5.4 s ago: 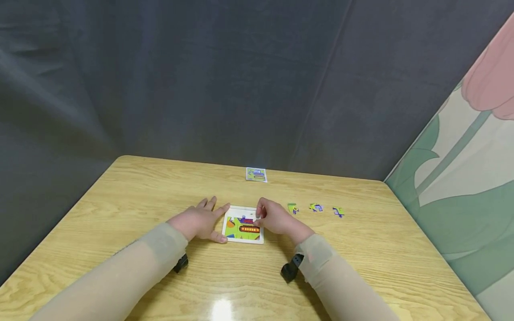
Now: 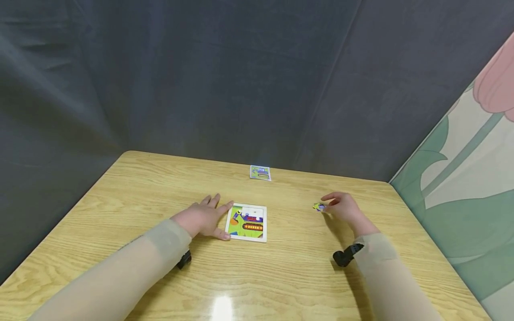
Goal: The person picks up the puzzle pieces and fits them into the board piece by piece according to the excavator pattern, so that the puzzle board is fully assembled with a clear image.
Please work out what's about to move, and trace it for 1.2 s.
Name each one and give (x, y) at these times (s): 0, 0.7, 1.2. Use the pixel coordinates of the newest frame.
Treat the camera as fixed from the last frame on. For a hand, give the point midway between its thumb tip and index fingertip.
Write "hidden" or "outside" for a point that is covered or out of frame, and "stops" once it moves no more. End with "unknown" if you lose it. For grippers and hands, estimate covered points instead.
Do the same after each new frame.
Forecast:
puzzle piece with blue excavator cab: (320, 207) (320, 209) (301, 207)
right hand: (328, 205) (328, 209) (310, 203)

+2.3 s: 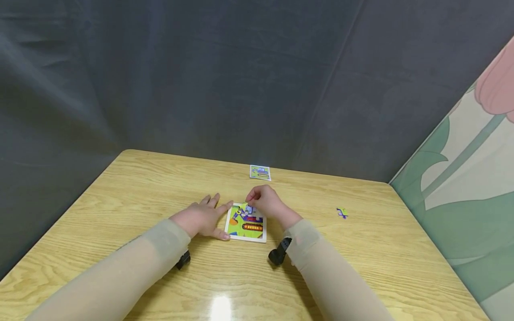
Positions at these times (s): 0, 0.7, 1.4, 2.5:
right hand: (253, 203) (252, 208) (253, 211) (295, 195)

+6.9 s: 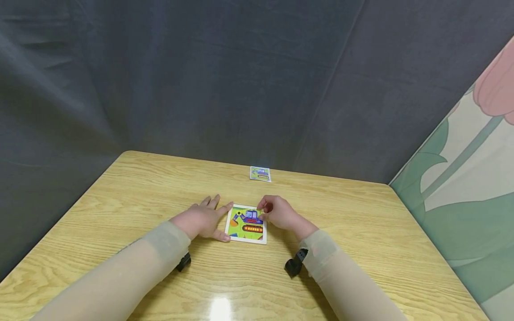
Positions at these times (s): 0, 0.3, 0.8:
right hand: (264, 214) (264, 215) (263, 225)

